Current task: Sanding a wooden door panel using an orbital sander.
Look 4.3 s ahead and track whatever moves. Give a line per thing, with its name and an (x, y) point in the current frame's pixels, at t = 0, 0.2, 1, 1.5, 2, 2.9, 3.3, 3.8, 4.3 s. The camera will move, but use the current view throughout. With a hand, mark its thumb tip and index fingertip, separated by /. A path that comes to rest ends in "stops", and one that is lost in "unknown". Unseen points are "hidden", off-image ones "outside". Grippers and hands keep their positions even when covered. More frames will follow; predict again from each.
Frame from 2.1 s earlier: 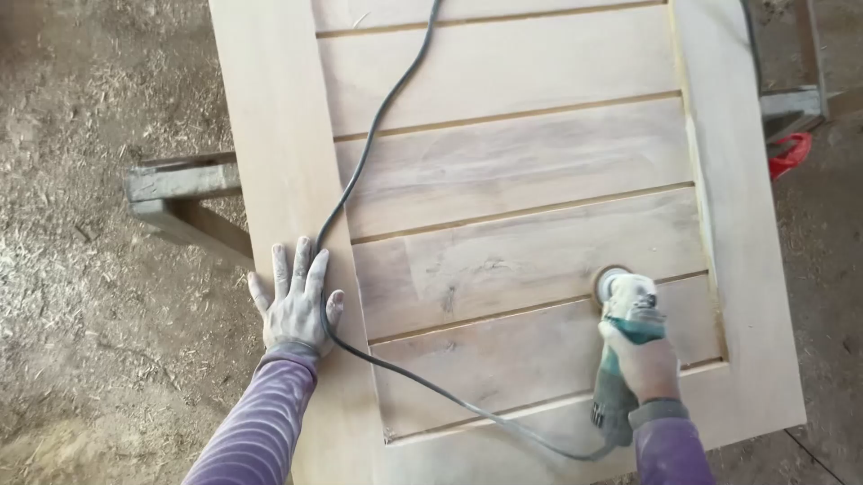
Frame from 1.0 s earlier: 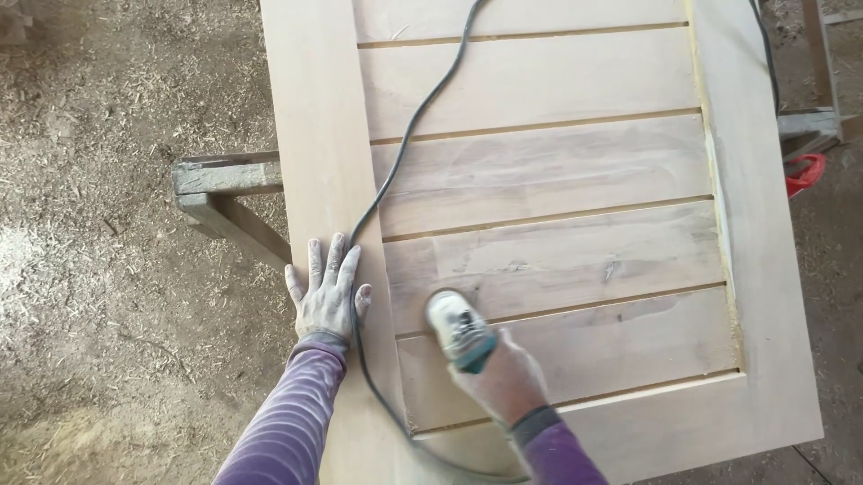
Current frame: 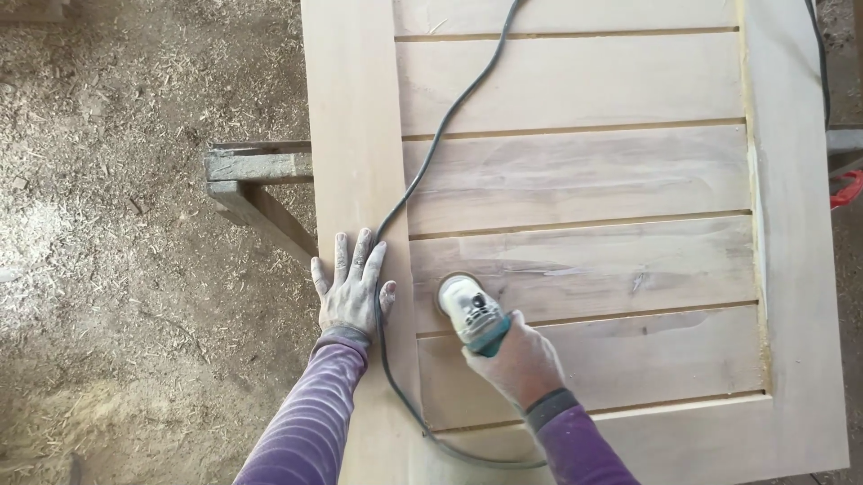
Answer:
teal and white electric sander: (485, 334) (525, 330) (575, 304) (461, 301) (543, 301) (547, 287) (480, 304) (611, 304) (451, 285)
right hand: (466, 350)/(502, 331) (501, 343)/(536, 328) (546, 303)/(562, 297) (440, 316)/(480, 299) (519, 316)/(554, 302) (524, 294)/(538, 285) (464, 324)/(496, 303) (585, 300)/(605, 298) (429, 300)/(469, 285)

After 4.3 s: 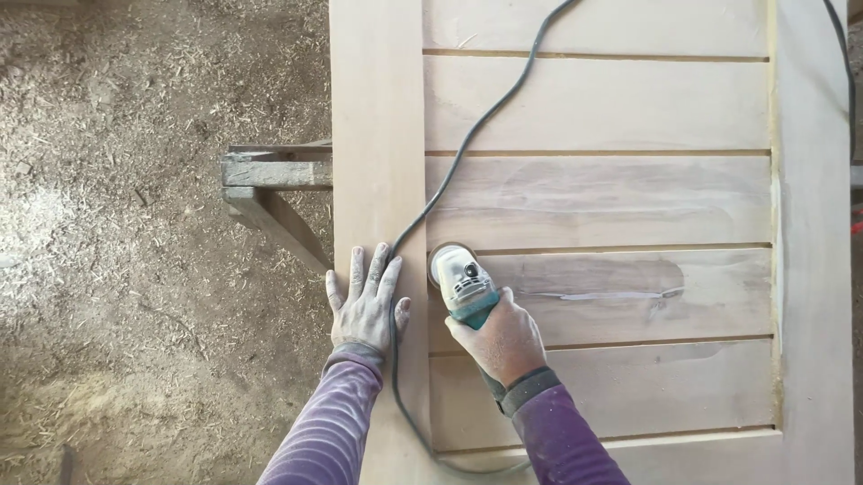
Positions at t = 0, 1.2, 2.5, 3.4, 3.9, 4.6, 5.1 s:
teal and white electric sander: (473, 304) (577, 312) (768, 282) (667, 294) (756, 279) (741, 350) (626, 343)
left hand: (403, 302)/(395, 258) (408, 295)/(398, 253) (453, 276)/(428, 240) (455, 265)/(433, 239) (448, 259)/(424, 243) (405, 252)/(401, 231) (399, 268)/(378, 245)
right hand: (450, 319)/(491, 304) (547, 322)/(563, 308) (750, 279)/(764, 282) (647, 307)/(673, 302) (737, 271)/(746, 289) (726, 343)/(727, 350) (615, 355)/(637, 347)

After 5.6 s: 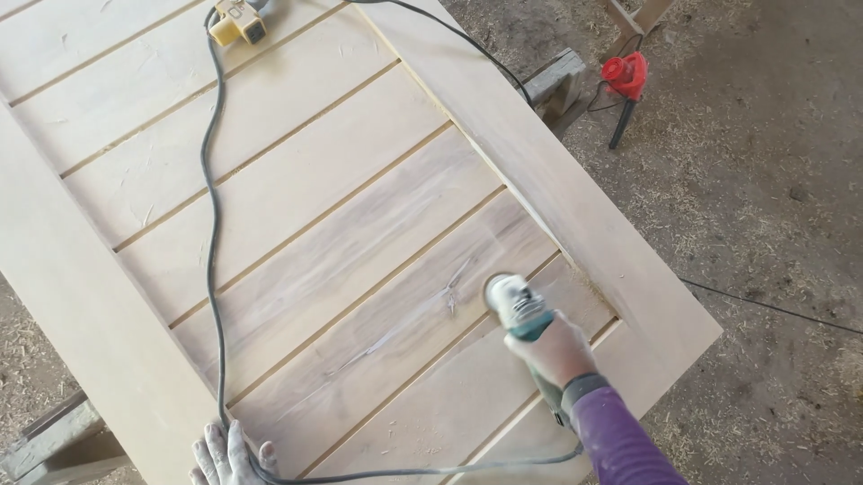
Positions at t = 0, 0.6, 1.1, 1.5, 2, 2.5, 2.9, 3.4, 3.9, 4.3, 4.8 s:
teal and white electric sander: (529, 323) (526, 283) (433, 362) (481, 356) (543, 272) (475, 291) (364, 398) (422, 439) (529, 374) (476, 438) outside
dark grey power cord: (222, 385) (222, 385) (222, 385) (222, 385) (222, 385) (222, 385) (203, 424) outside outside outside outside
left hand: (263, 435)/(235, 430) (263, 437)/(238, 431) (256, 443)/(234, 436) (260, 449)/(225, 435) (269, 444)/(229, 433) (263, 451)/(230, 430) outside/(216, 451) outside outside outside outside
right hand: (508, 344)/(531, 328) (507, 293)/(526, 285) (422, 387)/(438, 361) (467, 382)/(485, 356) (519, 281)/(538, 276) (454, 305)/(476, 288) (358, 430)/(387, 388) (415, 469)/(431, 433) (501, 396)/(524, 378) (457, 469)/(487, 431) outside

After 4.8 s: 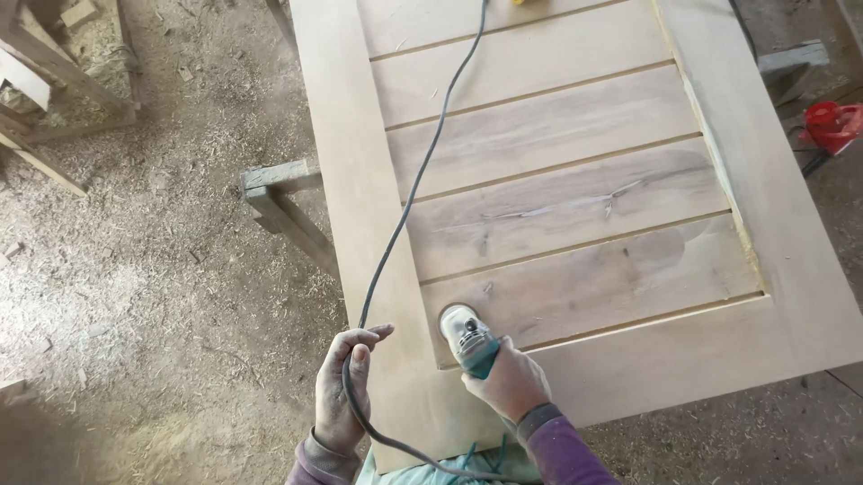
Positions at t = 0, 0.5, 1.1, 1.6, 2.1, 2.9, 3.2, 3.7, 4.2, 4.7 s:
teal and white electric sander: (476, 352) (563, 333) (487, 351) (454, 332) (494, 364) (473, 330) (524, 330) (569, 323) (499, 328) (610, 312)
left hand: (363, 346)/(378, 339) (384, 373)/(378, 351) (387, 350)/(373, 328) stops
right hand: (465, 377)/(497, 350) (537, 343)/(572, 335) (462, 364)/(499, 352) (431, 344)/(470, 333) (475, 383)/(507, 363) (456, 346)/(492, 324) (504, 346)/(540, 325) (541, 328)/(563, 322) (480, 346)/(512, 326) (584, 320)/(616, 311)

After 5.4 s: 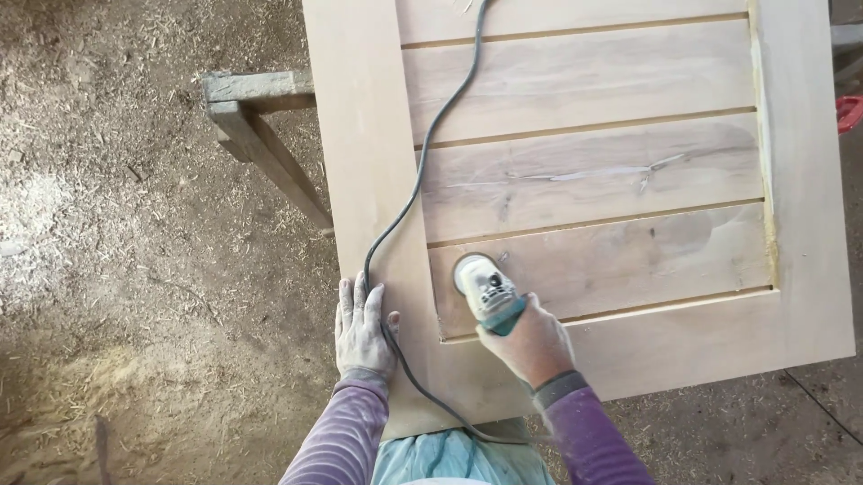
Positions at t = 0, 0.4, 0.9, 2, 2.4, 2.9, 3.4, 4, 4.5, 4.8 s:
teal and white electric sander: (498, 310) (566, 318) (492, 347) (490, 346) (535, 341) (654, 325) (557, 311) (619, 313) (487, 327) (474, 285)
left hand: (392, 310)/(377, 286) (394, 312)/(378, 287) (394, 310)/(380, 285) (395, 310)/(381, 284) (399, 309)/(381, 282) (410, 316)/(384, 282) (401, 313)/(382, 280) (405, 314)/(383, 281) (402, 314)/(381, 281) (398, 311)/(378, 279)
right hand: (481, 327)/(515, 310) (536, 323)/(569, 312) (473, 363)/(507, 345) (483, 370)/(507, 341) (527, 362)/(552, 338) (628, 339)/(657, 321) (535, 326)/(551, 311) (588, 322)/(608, 304) (465, 344)/(503, 329) (451, 299)/(491, 290)

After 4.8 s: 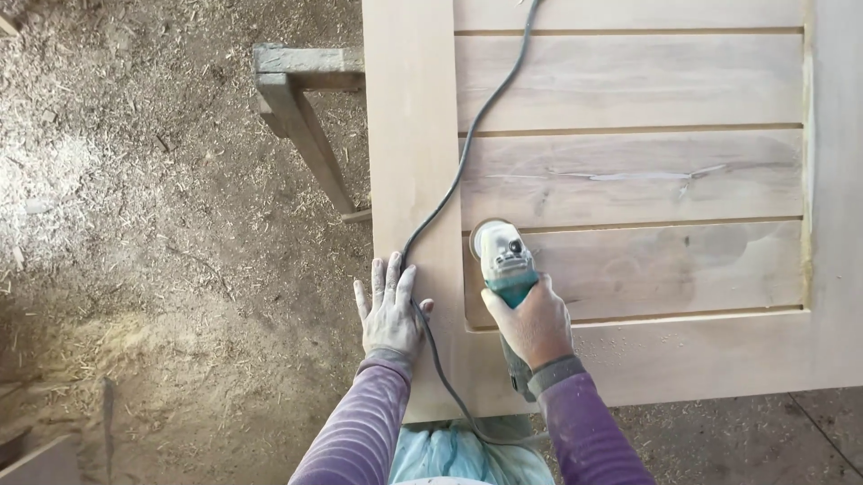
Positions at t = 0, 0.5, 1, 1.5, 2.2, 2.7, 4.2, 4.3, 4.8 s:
teal and white electric sander: (510, 280) (503, 318) (559, 327) (519, 335) (680, 317) (606, 289) (775, 262) (775, 260) (796, 327)
left hand: (429, 301)/(410, 267) (427, 302)/(408, 267) (427, 300)/(409, 265) (429, 298)/(410, 264) (457, 312)/(438, 273) (431, 307)/(432, 272) (790, 333)/(750, 252) (788, 332)/(741, 251) (814, 399)/(774, 321)
right hand: (486, 292)/(526, 287) (482, 333)/(520, 323) (532, 339)/(565, 325) (511, 360)/(536, 334) (653, 332)/(677, 316) (583, 299)/(609, 292) (761, 258)/(765, 280) (761, 255)/(764, 277) (771, 318)/(781, 339)

